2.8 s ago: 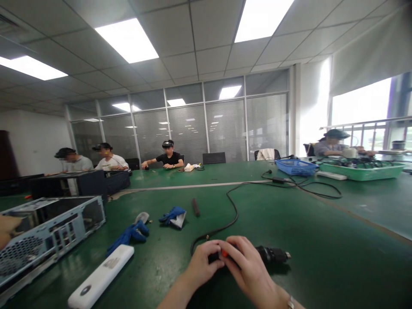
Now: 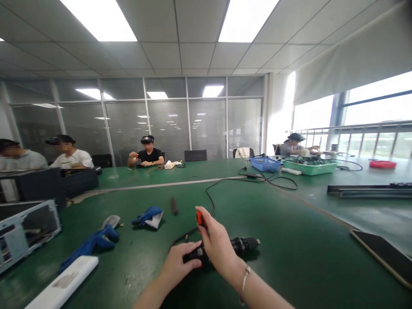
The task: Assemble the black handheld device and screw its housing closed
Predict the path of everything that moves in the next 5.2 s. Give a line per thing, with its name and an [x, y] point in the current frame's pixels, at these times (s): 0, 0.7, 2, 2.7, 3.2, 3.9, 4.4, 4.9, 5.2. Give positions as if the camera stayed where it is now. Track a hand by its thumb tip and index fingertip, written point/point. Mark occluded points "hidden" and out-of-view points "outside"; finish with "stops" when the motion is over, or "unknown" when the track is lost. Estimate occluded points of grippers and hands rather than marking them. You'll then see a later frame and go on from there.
orange-handled screwdriver: [200, 221] [200, 227] [203, 232] [202, 234] [204, 229] [201, 232] [197, 244] [186, 254] [184, 253]
black corded handheld device body: [228, 248] [228, 250] [228, 252] [229, 253] [228, 252] [222, 254] [230, 255] [225, 257] [223, 256]
left hand: [202, 265]/[205, 246] [202, 266]/[206, 247] [202, 270]/[206, 248] [202, 270]/[206, 251] [202, 271]/[204, 247] [198, 274]/[200, 252] [202, 276]/[202, 259] [199, 270]/[200, 263] [198, 270]/[199, 265]
right hand: [204, 228]/[197, 210] [204, 235]/[198, 216] [204, 236]/[200, 217] [203, 239]/[199, 220] [205, 237]/[200, 219] [203, 239]/[198, 218] [200, 253]/[200, 232] [190, 259]/[180, 244] [190, 260]/[180, 242]

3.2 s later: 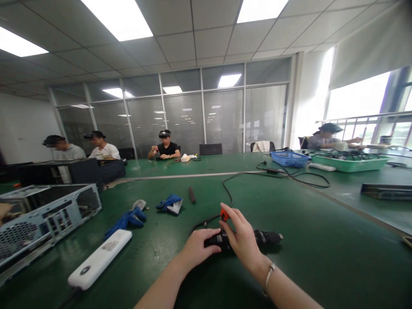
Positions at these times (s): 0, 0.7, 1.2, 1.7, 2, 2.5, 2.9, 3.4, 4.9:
orange-handled screwdriver: [224, 215] [221, 218] [218, 228] [208, 236] [206, 234] [209, 234] stops
left hand: [222, 253]/[223, 232] [218, 255]/[219, 237] [222, 257]/[221, 243] [218, 252]/[219, 247] stops
right hand: [225, 223]/[220, 206] [223, 225]/[219, 205] [220, 236]/[221, 217] [211, 241]/[202, 226] stops

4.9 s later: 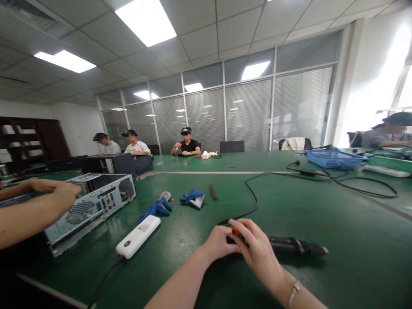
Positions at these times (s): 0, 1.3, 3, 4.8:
orange-handled screwdriver: [235, 231] [233, 227] [233, 233] [228, 242]
right hand: [237, 235]/[229, 220] [238, 235]/[230, 218] [236, 237]/[226, 222] [237, 257]/[226, 233]

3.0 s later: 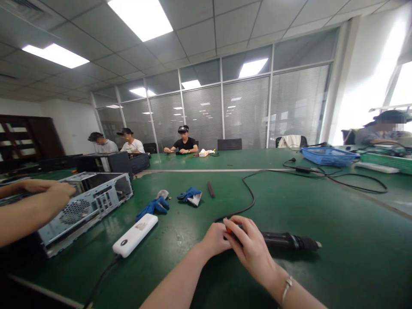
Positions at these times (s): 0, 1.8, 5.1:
orange-handled screwdriver: [229, 231] [224, 240] hidden
right hand: [233, 235]/[223, 220] [233, 254]/[222, 231] unknown

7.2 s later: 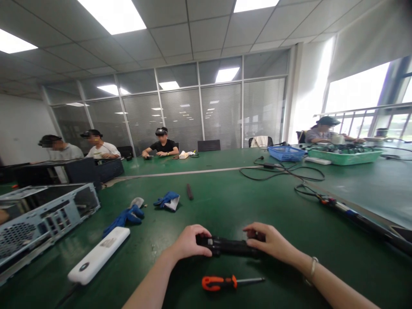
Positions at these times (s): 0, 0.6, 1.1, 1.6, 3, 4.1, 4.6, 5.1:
black corded handheld device body: [364, 221] [364, 221] [350, 219] [260, 210] [232, 227] [225, 226] [219, 229] [217, 232]
black housing half-shell: [227, 247] [230, 245] [231, 246] [232, 246] [227, 224] [224, 222] [223, 224] [221, 226]
left hand: [212, 258]/[212, 240] [213, 252]/[213, 238] [214, 253]/[214, 239] [214, 254]/[214, 239] [212, 230]/[215, 219] [208, 233]/[211, 216] [209, 236]/[213, 217] [204, 238]/[211, 216]
right hand: [249, 241]/[245, 233] [330, 215]/[351, 213] [358, 226]/[363, 222] [273, 216]/[268, 200] [246, 231]/[237, 219] [246, 228]/[236, 218] [246, 229]/[236, 219] [243, 231]/[233, 222]

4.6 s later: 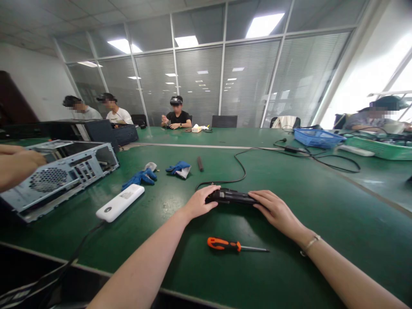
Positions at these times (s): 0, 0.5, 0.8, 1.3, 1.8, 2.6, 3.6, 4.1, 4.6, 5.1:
orange-handled screwdriver: [236, 246] [236, 246] [236, 246] [236, 246] [236, 246] [236, 246] [248, 190] [230, 198] [228, 197] [228, 202]
black corded handheld device body: [236, 200] [233, 202] [234, 200] [238, 207] [238, 205] [238, 208] [237, 208] [241, 209] stops
black housing half-shell: [232, 196] [230, 197] [231, 196] [233, 202] [234, 201] [234, 205] [231, 204] [228, 204] stops
left hand: [217, 204]/[222, 188] [211, 205]/[221, 187] [219, 203]/[221, 187] [221, 211]/[224, 194] [220, 209]/[222, 193] [219, 215]/[219, 200] stops
right hand: [257, 205]/[247, 194] [252, 206]/[243, 195] [252, 204]/[243, 194] [255, 209]/[245, 197] [255, 209]/[246, 197] [250, 212]/[244, 201] [239, 195]/[255, 175] [231, 205]/[230, 188] [230, 205]/[227, 187] [229, 207]/[224, 193]

